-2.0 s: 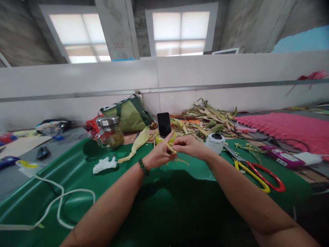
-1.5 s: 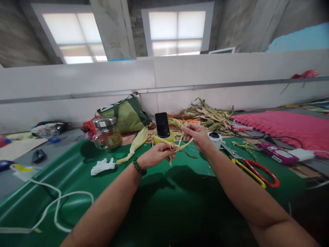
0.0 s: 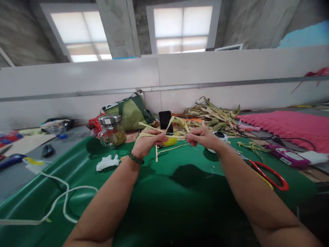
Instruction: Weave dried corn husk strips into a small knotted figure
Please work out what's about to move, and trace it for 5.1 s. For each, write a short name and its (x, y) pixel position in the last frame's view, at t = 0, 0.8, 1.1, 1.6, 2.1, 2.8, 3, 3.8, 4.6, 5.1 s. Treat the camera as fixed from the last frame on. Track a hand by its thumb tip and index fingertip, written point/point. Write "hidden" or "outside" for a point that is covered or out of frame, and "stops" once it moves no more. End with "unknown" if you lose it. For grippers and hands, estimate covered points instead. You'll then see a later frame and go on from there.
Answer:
woven corn husk strips: (166, 133) (173, 143) (173, 142) (177, 145) (176, 141) stops
left hand: (168, 134)/(166, 134) (179, 141)/(176, 147) (179, 145)/(177, 151) (183, 148)/(180, 145) (180, 148)/(172, 139) (176, 139)/(171, 146) (173, 138)/(168, 149) (177, 142)/(177, 137) (180, 139)/(181, 145) (181, 140)/(179, 144)
right hand: (184, 135)/(188, 142) (179, 129)/(185, 138) (178, 132)/(179, 132) (177, 130)/(181, 137) (173, 146)/(174, 146) (173, 145)/(175, 145) (175, 143)/(179, 143) (173, 136)/(176, 138) (175, 133)/(182, 139) (175, 133)/(181, 139)

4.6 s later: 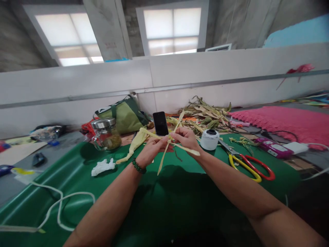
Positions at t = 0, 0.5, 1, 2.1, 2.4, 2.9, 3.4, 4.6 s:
left hand: (174, 139)/(175, 145) (174, 139)/(173, 143) (170, 135)/(165, 138) (168, 136)/(165, 143) (168, 135)/(164, 150) (166, 134)/(164, 145) (171, 136)/(168, 140) (171, 139)/(170, 141)
right hand: (169, 133)/(176, 138) (169, 133)/(175, 139) (168, 139)/(169, 138) (165, 146)/(167, 143) (164, 147)/(169, 142) (167, 143)/(169, 142) (166, 146)/(170, 138) (171, 132)/(172, 135)

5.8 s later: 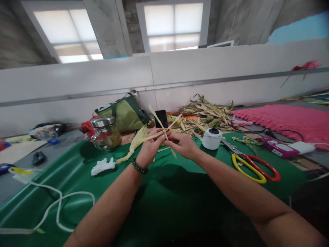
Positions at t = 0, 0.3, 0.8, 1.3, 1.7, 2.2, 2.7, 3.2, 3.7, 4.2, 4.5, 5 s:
woven corn husk strips: (165, 132) (167, 130) (165, 137) (163, 140) (165, 139) (165, 142) (169, 145) (168, 132) (168, 137) (169, 141) stops
left hand: (168, 136)/(168, 130) (149, 130)/(153, 126) (172, 139)/(169, 142) (169, 141)/(165, 146) (169, 139)/(167, 141) (169, 141)/(167, 147) (174, 147)/(172, 152) (164, 140)/(168, 130) (171, 137)/(170, 143) (174, 140)/(171, 151) (174, 143)/(173, 149) (172, 148)/(171, 153)
right hand: (166, 140)/(169, 144) (173, 135)/(172, 141) (168, 143)/(173, 150) (171, 144)/(178, 151) (169, 143)/(174, 152) (170, 135)/(174, 142) (171, 129)/(172, 137) (177, 122)/(176, 128) (171, 131)/(173, 137) (171, 125)/(174, 135) (177, 122)/(179, 130) (163, 143)/(168, 141)

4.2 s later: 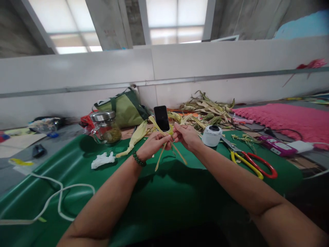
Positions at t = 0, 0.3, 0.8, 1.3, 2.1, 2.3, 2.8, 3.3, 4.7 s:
woven corn husk strips: (169, 137) (169, 140) (168, 139) (170, 141) (161, 131) (161, 130) (164, 133) (157, 127) (163, 134)
left hand: (175, 136)/(171, 147) (174, 139)/(173, 145) (172, 144)/(171, 149) (171, 144)/(172, 150) (165, 128)/(167, 130) (165, 126)/(167, 127) (163, 135)/(164, 144) (155, 127)/(158, 123) unknown
right hand: (172, 122)/(174, 131) (177, 119)/(179, 126) (164, 139)/(168, 138) (184, 116)/(183, 121) (176, 126)/(178, 130) (166, 137)/(171, 145) (169, 133)/(169, 136) (166, 131)/(174, 141) (161, 144)/(159, 145)

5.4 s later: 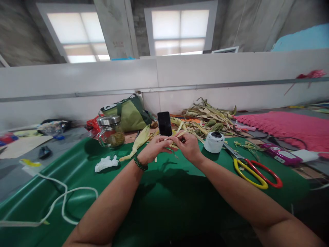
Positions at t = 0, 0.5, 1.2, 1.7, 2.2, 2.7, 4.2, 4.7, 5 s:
woven corn husk strips: (170, 140) (171, 138) (171, 139) (169, 138) (169, 139) (170, 138) (169, 138) (175, 145) (181, 150)
left hand: (177, 143)/(178, 143) (175, 141)/(174, 140) (176, 141)/(174, 139) (171, 138)/(168, 136) (172, 138)/(170, 136) (176, 141)/(172, 142) (171, 142)/(167, 147) (176, 151)/(176, 157) (189, 158)/(185, 161)
right hand: (172, 136)/(174, 142) (172, 135)/(175, 138) (173, 135)/(176, 144) (177, 135)/(175, 140) (170, 145)/(170, 146) (169, 140)/(170, 142) (170, 140)/(175, 143) (172, 139)/(174, 141) (175, 133)/(176, 135)

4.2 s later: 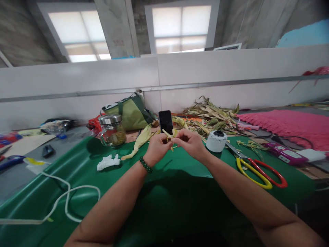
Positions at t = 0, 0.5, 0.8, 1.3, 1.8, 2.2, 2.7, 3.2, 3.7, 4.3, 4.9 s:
woven corn husk strips: (171, 137) (177, 144) (183, 150) (176, 142) (179, 144) (173, 137) (169, 134) (177, 141) (168, 132) (171, 134) (176, 140)
left hand: (173, 141)/(169, 147) (178, 150)/(178, 156) (191, 157)/(187, 160) (186, 147)/(182, 151) (185, 150)/(180, 153) (179, 140)/(175, 139) (175, 135)/(171, 136) (184, 145)/(181, 147) (174, 132)/(172, 134) (175, 136)/(173, 136) (178, 136)/(180, 140)
right hand: (171, 140)/(177, 142) (174, 138)/(175, 140) (177, 132)/(178, 134) (177, 135)/(181, 140) (187, 124)/(191, 130) (177, 135)/(178, 138) (183, 130)/(185, 132) (175, 134)/(178, 141) (170, 141)/(175, 148) (179, 133)/(179, 134) (180, 129)/(181, 139)

